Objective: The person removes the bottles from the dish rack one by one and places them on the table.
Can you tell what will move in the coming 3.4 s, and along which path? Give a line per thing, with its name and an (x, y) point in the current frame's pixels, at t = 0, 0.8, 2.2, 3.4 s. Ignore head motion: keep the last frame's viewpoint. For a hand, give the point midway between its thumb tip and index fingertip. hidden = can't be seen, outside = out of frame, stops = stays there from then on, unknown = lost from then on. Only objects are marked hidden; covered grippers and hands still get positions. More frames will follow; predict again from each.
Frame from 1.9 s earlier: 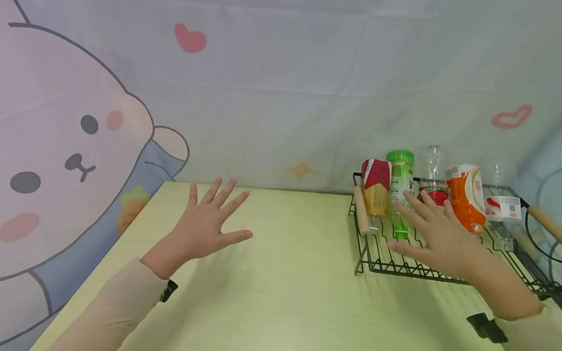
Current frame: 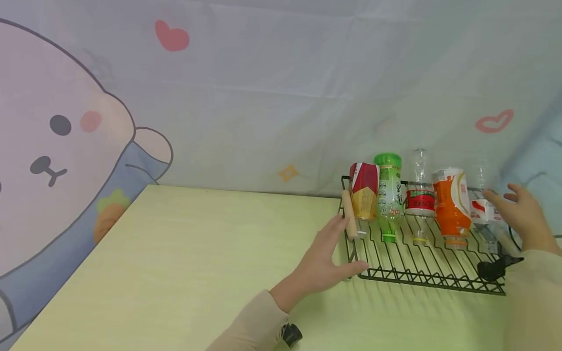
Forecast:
clear bottle with white and red label: (482, 205) (486, 205) (494, 197) hidden
left hand: (351, 235) (360, 249) (358, 250) unknown
right hand: (486, 189) (480, 207) (485, 206) unknown

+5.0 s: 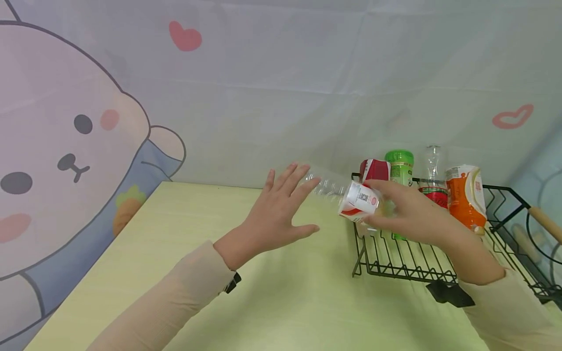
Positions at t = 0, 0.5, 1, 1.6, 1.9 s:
clear bottle with white and red label: (350, 196) (337, 211) (325, 223) (319, 223) hidden
left hand: (313, 201) (312, 207) (308, 219) (304, 220) unknown
right hand: (356, 201) (341, 211) (332, 222) (327, 221) unknown

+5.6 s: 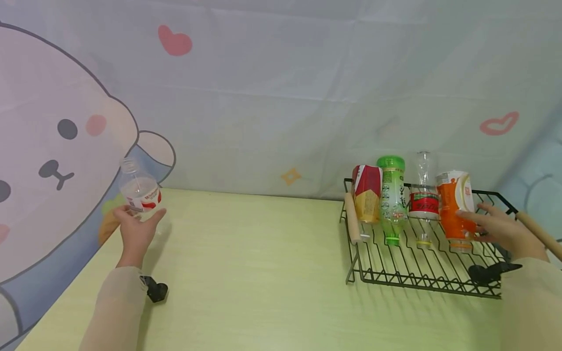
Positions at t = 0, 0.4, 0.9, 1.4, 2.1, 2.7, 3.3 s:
orange and white bottle: (458, 209) (457, 209) (458, 209) (466, 194) (478, 168) (455, 160) (418, 165)
left hand: (153, 203) (152, 204) (152, 203) (141, 197) (137, 179) (159, 171) (192, 178)

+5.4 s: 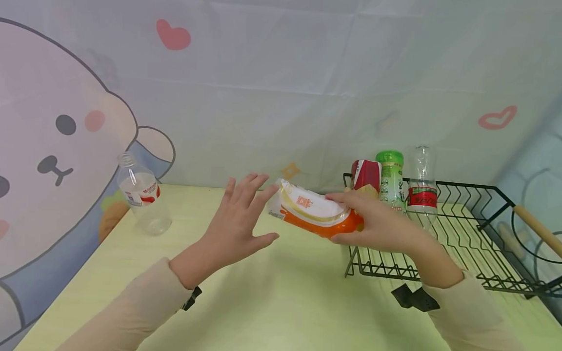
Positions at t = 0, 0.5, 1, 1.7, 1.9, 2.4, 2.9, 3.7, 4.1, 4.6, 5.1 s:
orange and white bottle: (317, 213) (307, 223) (300, 229) (297, 235) (296, 236) (295, 240) (294, 236) (282, 199) (256, 181) (231, 172) (213, 173)
left hand: (275, 209) (286, 221) (291, 229) (295, 234) (297, 237) (298, 241) (297, 238) (277, 201) (256, 185) (231, 176) (216, 175)
right hand: (324, 216) (314, 223) (309, 229) (305, 233) (304, 235) (303, 238) (304, 234) (339, 181) (367, 170) (386, 168) (404, 158)

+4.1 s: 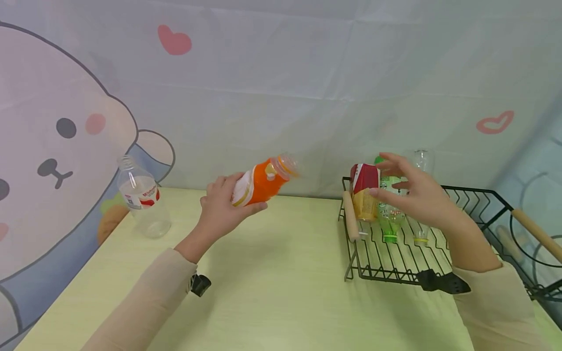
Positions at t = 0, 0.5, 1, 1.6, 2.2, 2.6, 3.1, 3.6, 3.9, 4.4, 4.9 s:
orange and white bottle: (256, 184) (231, 175) (213, 175) (200, 177) (193, 180) (194, 183) (192, 187) (191, 192) stops
left hand: (256, 188) (231, 179) (216, 178) (204, 179) (199, 182) (199, 184) (198, 189) (196, 191) stops
right hand: (366, 173) (385, 171) (403, 162) (417, 166) (422, 170) (423, 175) (419, 183) (416, 187) stops

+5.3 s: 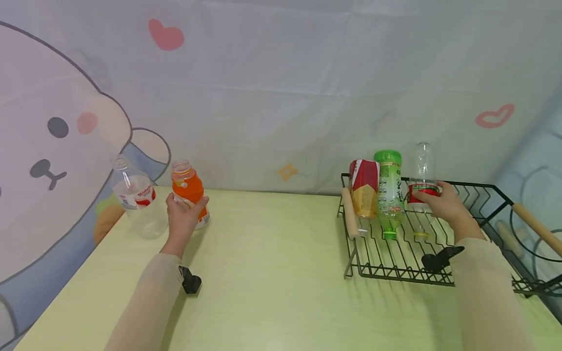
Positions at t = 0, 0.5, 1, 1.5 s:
clear bottle with red and green label: (422, 190) (427, 177) (434, 162) (428, 155)
left hand: (193, 192) (188, 186) (187, 180) (193, 174)
right hand: (416, 184) (422, 173) (427, 159) (423, 152)

